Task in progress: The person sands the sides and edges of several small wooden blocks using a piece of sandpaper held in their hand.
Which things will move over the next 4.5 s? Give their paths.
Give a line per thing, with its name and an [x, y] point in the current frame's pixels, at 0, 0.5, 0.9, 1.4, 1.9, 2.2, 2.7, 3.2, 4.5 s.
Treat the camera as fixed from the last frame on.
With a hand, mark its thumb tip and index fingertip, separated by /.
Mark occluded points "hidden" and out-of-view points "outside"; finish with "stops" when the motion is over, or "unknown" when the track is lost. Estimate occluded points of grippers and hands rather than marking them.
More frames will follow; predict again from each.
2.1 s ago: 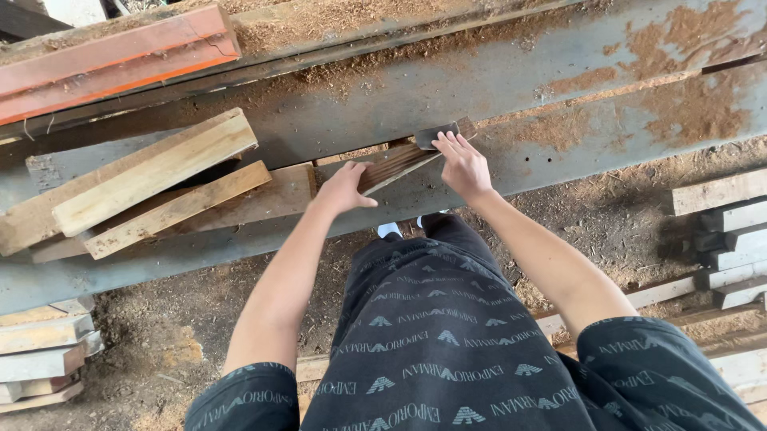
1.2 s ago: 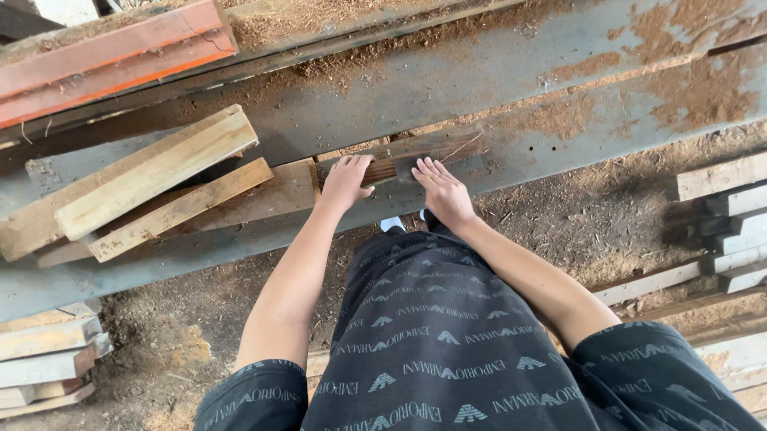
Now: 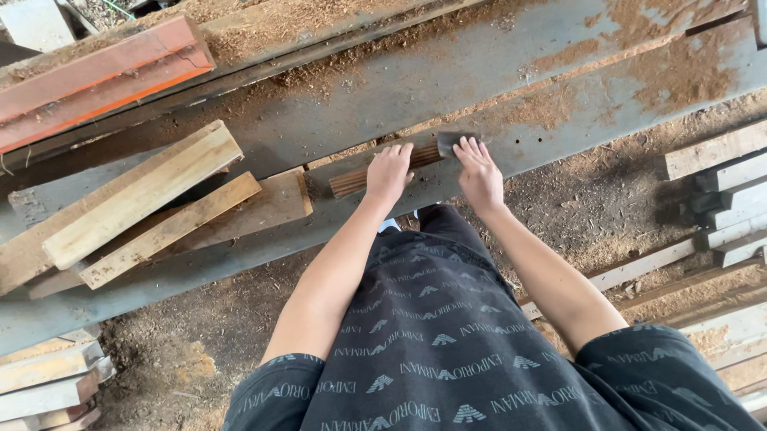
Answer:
dark piece of sandpaper: [457, 144] [447, 140] [446, 146] [453, 140] [455, 132] [448, 150] [481, 136] [452, 139] [448, 143]
right hand: [467, 162]/[452, 147] [464, 156]/[448, 140] [462, 162]/[444, 149] [468, 157]/[451, 144] [463, 148]/[449, 136] [467, 164]/[449, 156] [484, 139]/[473, 130] [465, 158]/[451, 140] [464, 161]/[448, 148]

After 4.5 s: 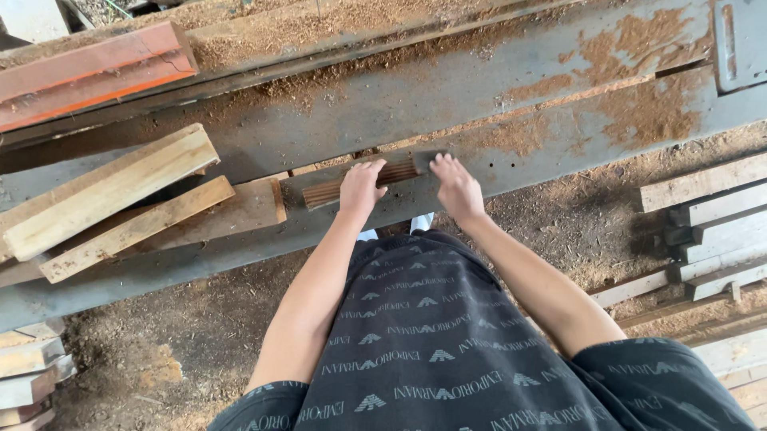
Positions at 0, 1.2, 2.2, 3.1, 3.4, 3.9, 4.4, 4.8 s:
dark piece of sandpaper: [430, 160] [409, 161] [411, 157] [425, 151] [433, 157] [446, 152] [433, 151] [430, 150]
left hand: [383, 191]/[382, 162] [373, 192]/[370, 167] [372, 193]/[368, 167] [371, 192]/[368, 165] stops
right hand: [445, 178]/[430, 164] [428, 173]/[411, 160] [430, 169]/[413, 157] [438, 168]/[423, 153] [450, 173]/[433, 160] [453, 171]/[441, 155] [442, 169]/[431, 155] [441, 169]/[427, 152]

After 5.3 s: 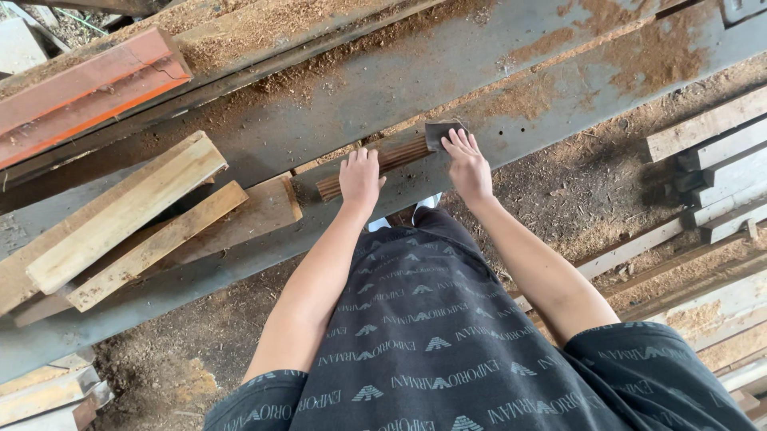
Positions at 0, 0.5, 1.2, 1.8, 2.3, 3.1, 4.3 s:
dark piece of sandpaper: [445, 135] [437, 133] [439, 139] [440, 127] [417, 137] [439, 151] [410, 140]
right hand: [456, 155]/[442, 140] [451, 154]/[435, 137] [453, 157]/[436, 145] [455, 145]/[438, 132] [435, 152]/[418, 140] [455, 161]/[437, 150] [431, 151]/[411, 141]

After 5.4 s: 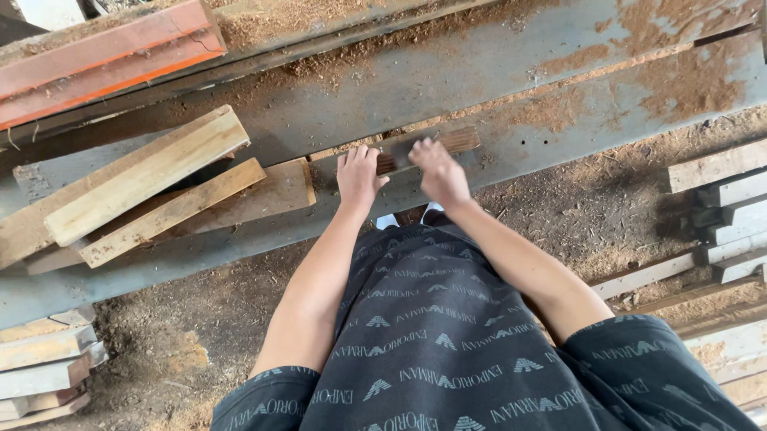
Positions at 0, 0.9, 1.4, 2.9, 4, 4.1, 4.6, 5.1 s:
dark piece of sandpaper: [410, 152] [452, 134] [454, 137] [452, 154] [442, 139] [439, 130] [462, 132] [455, 133]
left hand: [385, 181]/[378, 155] [385, 180]/[378, 152] [386, 179]/[379, 152] [385, 180]/[377, 151] [370, 182]/[359, 150] stops
right hand: [439, 160]/[421, 149] [462, 148]/[448, 136] [465, 154]/[450, 140] [466, 162]/[451, 155] [456, 153]/[439, 144] [452, 144]/[436, 132] [471, 147]/[458, 134] [466, 151]/[451, 137]

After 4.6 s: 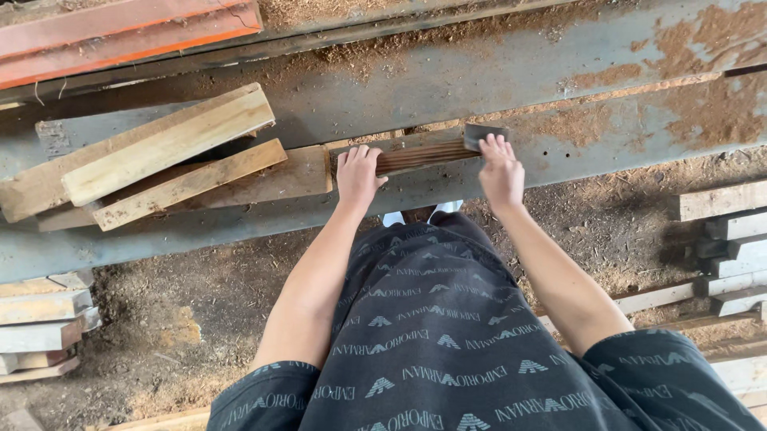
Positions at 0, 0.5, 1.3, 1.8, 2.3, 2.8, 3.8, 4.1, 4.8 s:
dark piece of sandpaper: [484, 138] [477, 138] [402, 162] [394, 161] [394, 160] [391, 164] [385, 172] [398, 144] [399, 169]
left hand: [383, 180]/[379, 152] [383, 179]/[377, 151] [380, 180]/[373, 152] [378, 179]/[370, 153] [376, 180]/[368, 154] [373, 181]/[366, 153] [366, 181]/[366, 154] [372, 182]/[365, 153] [365, 182]/[366, 151]
right hand: [492, 153]/[480, 139] [486, 157]/[472, 141] [427, 174]/[408, 162] [417, 175]/[399, 163] [418, 178]/[401, 167] [417, 177]/[398, 167] [412, 187]/[393, 179] [416, 156]/[397, 147] [424, 175]/[403, 168]

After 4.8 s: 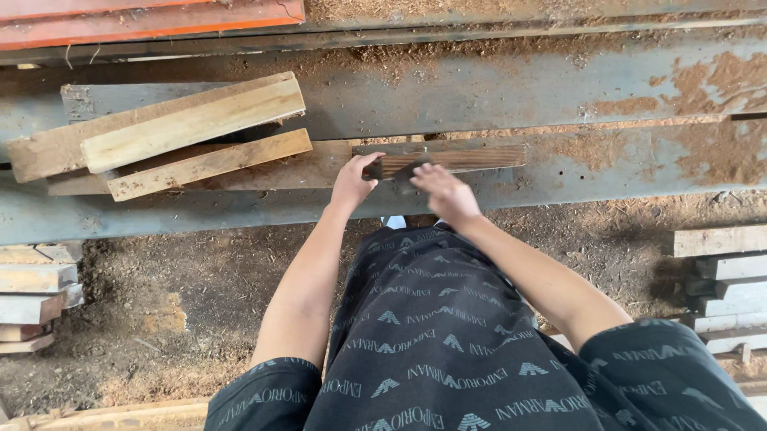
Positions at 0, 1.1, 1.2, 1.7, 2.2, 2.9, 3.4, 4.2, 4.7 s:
dark piece of sandpaper: [412, 175] [440, 149] [424, 145] [418, 149] [411, 148] [397, 176] [391, 176] [410, 149] [389, 164]
left hand: [376, 184]/[382, 153] [363, 182]/[381, 151] [361, 183]/[379, 152] [359, 185]/[380, 152] stops
right hand: [436, 184]/[416, 174] [452, 163]/[435, 153] [441, 159]/[423, 147] [434, 165]/[418, 152] [428, 163]/[411, 150] [424, 191]/[403, 180] [421, 189]/[401, 180] [428, 166]/[411, 154] [412, 178]/[394, 165]

